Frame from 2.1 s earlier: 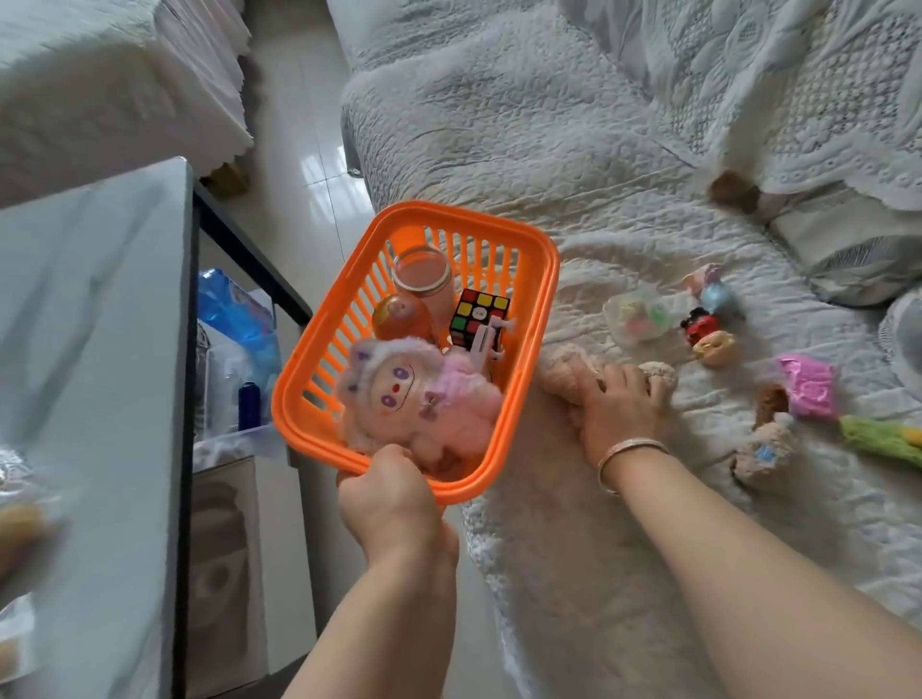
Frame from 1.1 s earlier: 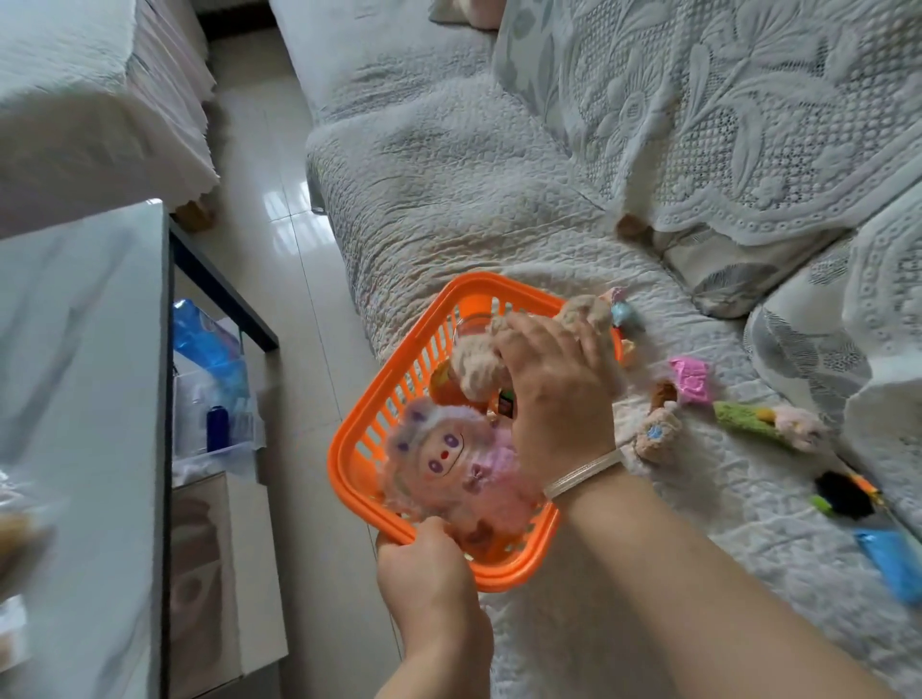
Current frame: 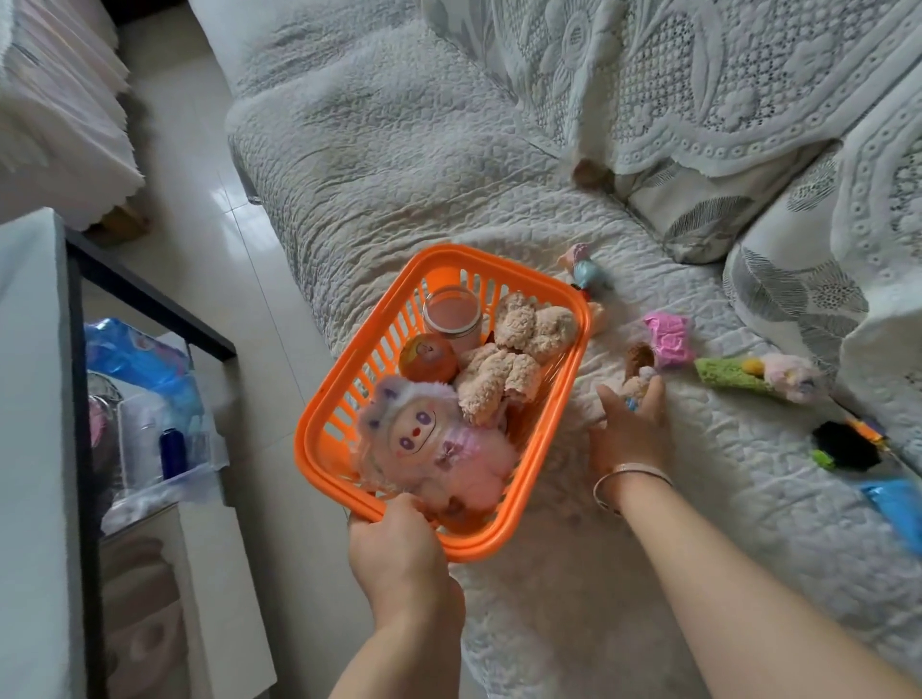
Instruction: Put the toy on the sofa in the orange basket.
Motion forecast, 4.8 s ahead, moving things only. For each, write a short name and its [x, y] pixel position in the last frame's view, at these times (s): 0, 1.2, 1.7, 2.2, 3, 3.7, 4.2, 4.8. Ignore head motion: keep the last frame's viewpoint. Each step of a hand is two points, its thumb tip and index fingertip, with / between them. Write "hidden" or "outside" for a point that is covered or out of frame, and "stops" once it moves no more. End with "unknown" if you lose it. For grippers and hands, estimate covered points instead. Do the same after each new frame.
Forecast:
orange plastic basket: [445, 399] [548, 439] [559, 416] [557, 377] [565, 384] [559, 426] [688, 422] [689, 413]
beige fluffy plush toy: [514, 357] [602, 416] [645, 389] [634, 356] [646, 369] [709, 375] [794, 412] [782, 407]
beige bear plush with brown tail: [637, 382] [615, 305] [634, 312] [632, 285] [646, 299] [656, 314] [808, 320] [807, 329]
pink bear plush with green tail: [766, 375] [766, 375] [766, 375] [766, 375] [795, 291] [568, 324] [734, 349] [735, 349]
left hand: [413, 508]/[408, 484] [478, 548]/[479, 516] [505, 518]/[506, 489] [503, 465]/[504, 439] [498, 479]/[500, 443] [483, 522]/[490, 488] [614, 528]/[624, 496] [618, 505]/[627, 477]
right hand: [599, 404]/[611, 375] [638, 339]/[612, 342] [725, 347]/[698, 314] [739, 353]/[728, 315] [812, 318]/[811, 240] [540, 357]/[551, 295] outside [824, 454]/[799, 410]

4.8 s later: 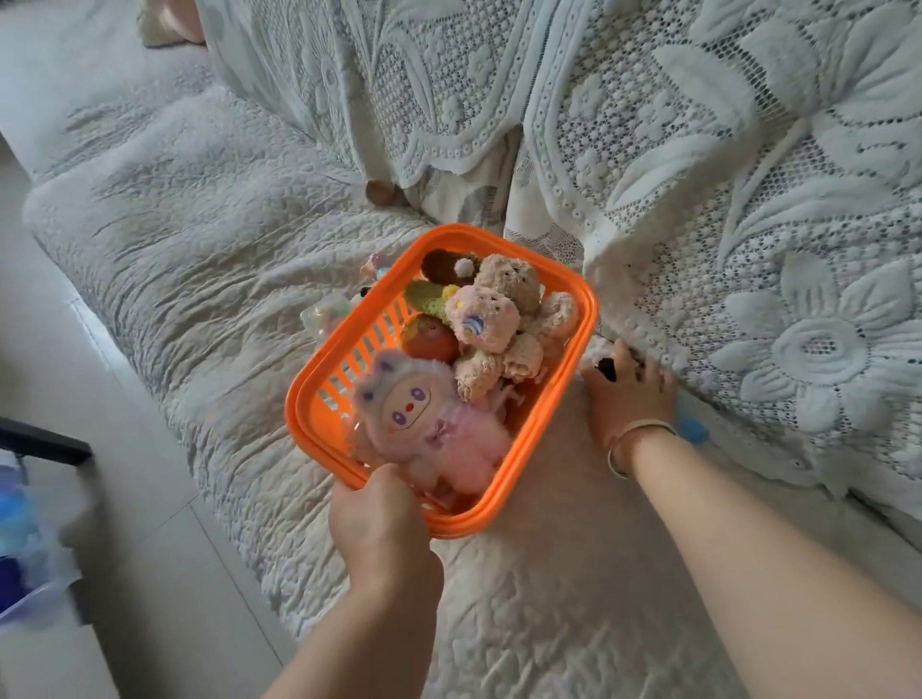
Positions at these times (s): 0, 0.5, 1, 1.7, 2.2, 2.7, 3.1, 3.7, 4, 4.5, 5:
orange plastic basket: [444, 379] [444, 377] [442, 375] [440, 381] [487, 383] [459, 380] [391, 355] [233, 370] [160, 389] [62, 368] [181, 321]
beige fluffy plush toy: [516, 353] [518, 348] [565, 296] [491, 362] [564, 355] [542, 343] [462, 317] [347, 255] [262, 301] [150, 278] [246, 269]
beige bear plush with brown tail: [496, 280] [493, 273] [507, 254] [488, 258] [540, 279] [511, 264] [429, 212] [264, 224] [187, 246] [68, 235] [191, 222]
pink bear plush with green tail: [468, 313] [466, 308] [470, 307] [475, 305] [511, 314] [483, 303] [415, 266] [256, 273] [185, 298] [68, 285] [188, 260]
black-haired toy figure: [609, 369] [626, 302] [391, 270] [386, 344] [435, 350] [401, 348] [317, 318] [144, 344] [49, 377] outside [110, 320]
blue clay packet: [690, 428] [690, 428] [690, 428] [690, 428] [657, 412] [668, 304] [492, 249] [161, 329] [80, 392] [45, 375] [171, 328]
left hand: [397, 484]/[397, 454] [399, 483]/[402, 462] [389, 488]/[397, 462] [400, 498]/[399, 472] [445, 488]/[448, 463] [420, 494]/[425, 467] [344, 481]/[351, 452] [204, 504]/[195, 472] [119, 514]/[123, 484] [70, 472]/[70, 457] [181, 407]/[193, 398]
right hand: [605, 388]/[584, 355] [608, 321]/[612, 288] [387, 314]/[362, 278] [542, 300]/[532, 221] [651, 439]/[627, 398] [674, 326]/[654, 262] [510, 256]/[464, 205] [179, 373]/[143, 354] [84, 448]/[70, 390] [108, 356]/[105, 290] [377, 288]/[395, 253]

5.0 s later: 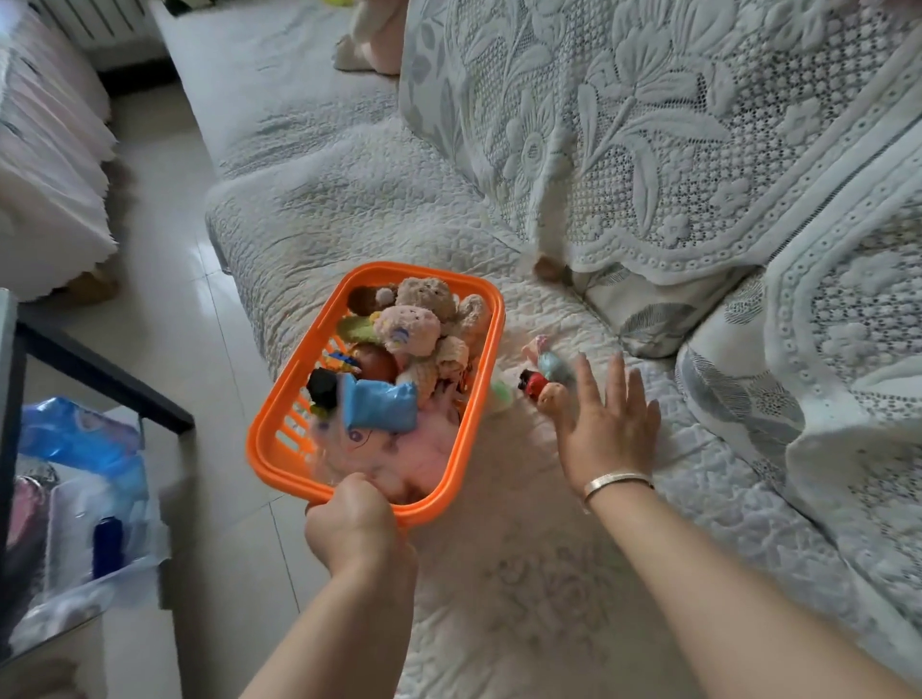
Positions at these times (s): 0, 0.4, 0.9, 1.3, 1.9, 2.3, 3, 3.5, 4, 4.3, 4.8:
orange plastic basket: [380, 392] [396, 377] [407, 383] [379, 410] [299, 350] [314, 355] [333, 374] [368, 387] [353, 367] [365, 351] [367, 356]
beige fluffy plush toy: [449, 353] [460, 344] [478, 348] [476, 326] [369, 304] [377, 319] [407, 341] [433, 359] [418, 331] [426, 320] [426, 323]
beige bear plush with brown tail: [413, 298] [430, 287] [446, 288] [411, 296] [328, 255] [342, 270] [350, 281] [407, 302] [389, 279] [397, 269] [396, 273]
pink bear plush with green tail: [396, 330] [412, 319] [428, 321] [396, 332] [312, 287] [327, 300] [337, 310] [390, 331] [374, 308] [381, 297] [380, 299]
black-haired toy figure: [326, 383] [345, 369] [355, 369] [312, 393] [243, 339] [264, 343] [286, 355] [317, 349] [305, 349] [314, 336] [314, 340]
blue clay packet: [377, 404] [394, 390] [408, 393] [372, 419] [290, 364] [304, 369] [326, 386] [336, 381] [347, 376] [355, 360] [354, 364]
pink clay packet: [624, 421] [615, 409] [552, 309] [417, 408] [344, 357] [352, 365] [371, 390] [400, 386] [392, 378] [400, 364] [400, 367]
small clear plastic toy container: [500, 393] [500, 393] [500, 393] [500, 393] [500, 393] [460, 370] [347, 304] [266, 412] [281, 399] [293, 380] [296, 386]
left hand: [369, 486]/[372, 471] [386, 470]/[380, 453] [396, 478]/[396, 463] [353, 514]/[352, 501] [292, 437]/[293, 425] [302, 437]/[303, 425] [308, 445]/[309, 440] [331, 436]/[330, 434] [332, 451]/[330, 435] [339, 433]/[335, 416] [338, 434]/[337, 420]
right hand: [560, 393]/[580, 356] [594, 438]/[601, 393] [551, 351]/[527, 286] [392, 451]/[417, 376] [365, 365]/[393, 315] [456, 398]/[466, 356] [360, 339]/[365, 250] [280, 413]/[236, 368] [433, 324]/[425, 275] [499, 356]/[509, 322] [517, 362]/[528, 346]

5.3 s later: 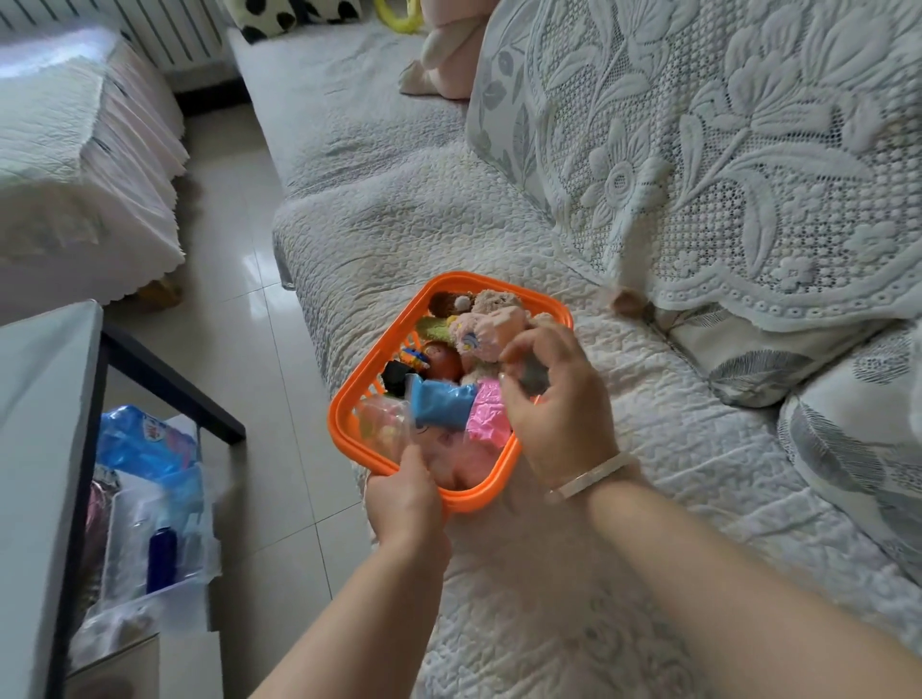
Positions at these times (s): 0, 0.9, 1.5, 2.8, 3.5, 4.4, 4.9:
orange plastic basket: [452, 391] [452, 392] [454, 390] [400, 299] [472, 305] [489, 298] [487, 292]
beige fluffy plush toy: [483, 375] [515, 361] [515, 359] [482, 242] [538, 275] [548, 275] [547, 269]
beige bear plush with brown tail: [483, 304] [485, 308] [487, 309] [436, 211] [509, 230] [524, 228] [522, 222]
pink bear plush with green tail: [461, 333] [466, 336] [469, 335] [419, 233] [492, 255] [507, 251] [504, 246]
black-haired toy figure: [399, 373] [398, 375] [399, 374] [348, 278] [428, 282] [445, 277] [444, 274]
blue clay packet: [441, 404] [438, 404] [438, 403] [374, 305] [465, 313] [479, 309] [479, 305]
pink clay packet: [490, 414] [491, 413] [491, 412] hidden [509, 325] [521, 321] [520, 316]
small clear plastic toy container: [385, 424] [383, 423] [385, 424] [313, 305] [408, 306] [433, 299] [429, 296]
pink and light blue figurine: [521, 360] [445, 463] [444, 464] [378, 358] [461, 355] [479, 349] [476, 346]
red and black figurine with tan head: hidden hidden [604, 446] [369, 258] [475, 279] [495, 277] [494, 274]
brown clay packet: [628, 304] [628, 304] [628, 304] [628, 304] hidden [619, 305] [623, 251]
left hand: [413, 435]/[427, 456] [364, 432]/[409, 461] [375, 439]/[394, 453] [332, 349]/[360, 360] [417, 343]/[435, 355] [435, 333]/[448, 345] [431, 339]/[447, 340]
right hand: [507, 373]/[505, 354] [585, 438]/[584, 390] [602, 466]/[581, 430] [358, 262]/[368, 215] [599, 279]/[610, 246] [613, 334]/[607, 316] [618, 255]/[627, 232]

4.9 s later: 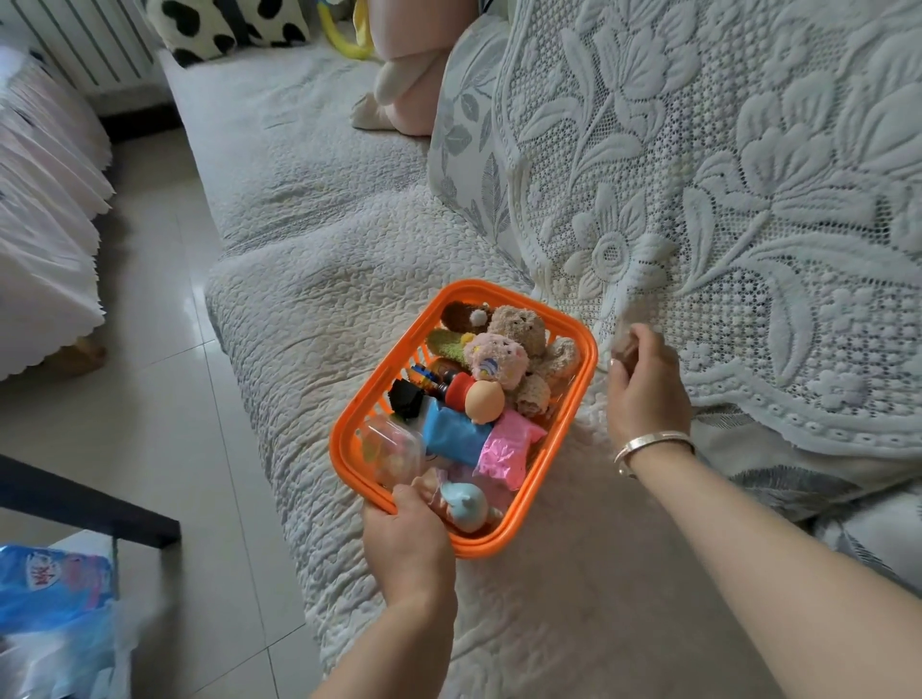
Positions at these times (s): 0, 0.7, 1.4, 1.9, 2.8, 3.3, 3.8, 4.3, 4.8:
orange plastic basket: [465, 417] [414, 437] [303, 388] outside outside outside outside outside outside
beige fluffy plush toy: [539, 386] [484, 334] [384, 238] hidden hidden hidden hidden hidden hidden
beige bear plush with brown tail: [504, 326] [447, 309] [282, 204] outside hidden hidden outside outside outside
pink bear plush with green tail: [484, 356] [420, 349] [259, 263] outside hidden hidden outside outside outside
black-haired toy figure: [409, 395] [325, 408] [119, 354] outside hidden hidden hidden outside outside
blue clay packet: [455, 434] [401, 455] [282, 410] [13, 392] outside outside outside outside outside
pink clay packet: [509, 448] [460, 476] [318, 426] outside hidden hidden outside outside outside
small clear plastic toy container: [390, 450] [313, 479] [169, 453] outside hidden hidden outside outside outside
pink and light blue figurine: [455, 502] [387, 550] [230, 529] outside hidden hidden outside outside outside
red and black figurine with tan head: [474, 398] [409, 406] [241, 338] outside hidden hidden outside outside outside
brown clay packet: [625, 350] [483, 384] [349, 318] outside hidden hidden outside outside outside
left hand: [396, 487]/[416, 486] [307, 532]/[338, 529] [108, 519]/[165, 516] outside unknown
right hand: [621, 357]/[629, 329] [504, 376]/[476, 331] [358, 232]/[380, 166] outside unknown

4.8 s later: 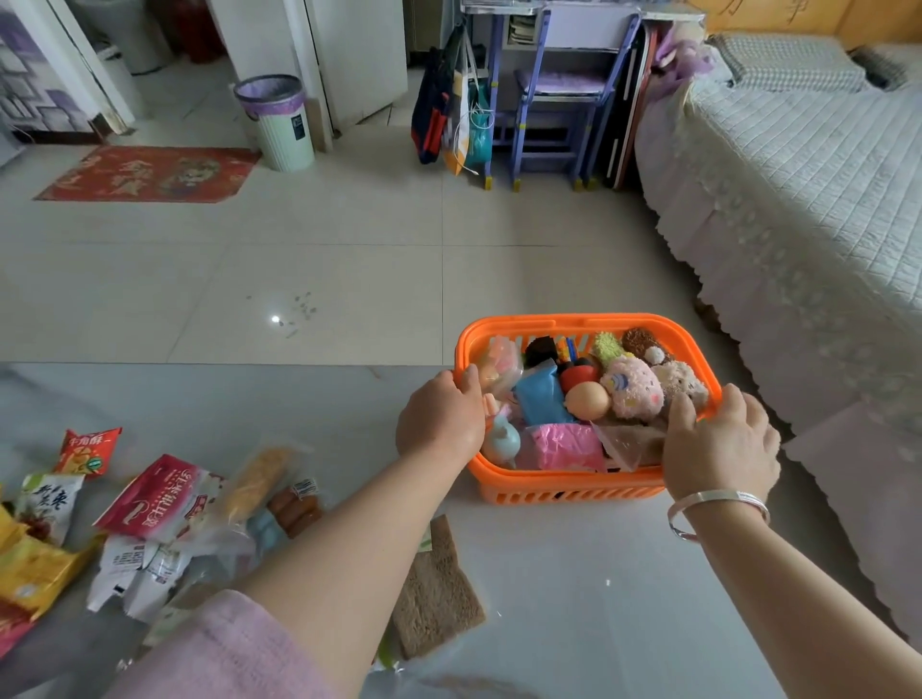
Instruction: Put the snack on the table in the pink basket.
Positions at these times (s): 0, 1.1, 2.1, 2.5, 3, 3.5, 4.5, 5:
orange plastic basket: [585, 408] [469, 457] stops
blue clay packet: [542, 396] hidden hidden hidden hidden [338, 610] stops
pink clay packet: [566, 448] hidden hidden hidden hidden hidden [364, 659] [364, 659]
small clear plastic toy container: [498, 363] hidden hidden hidden hidden [304, 568] stops
small white snack packet: [137, 576] [137, 576] [137, 576] [137, 576] [137, 576] hidden hidden [92, 551]
left hand: [464, 355]/[455, 377] outside outside outside outside outside outside outside
right hand: [687, 391]/[724, 384] outside outside outside outside outside [133, 697]/[178, 619] outside/[101, 557]

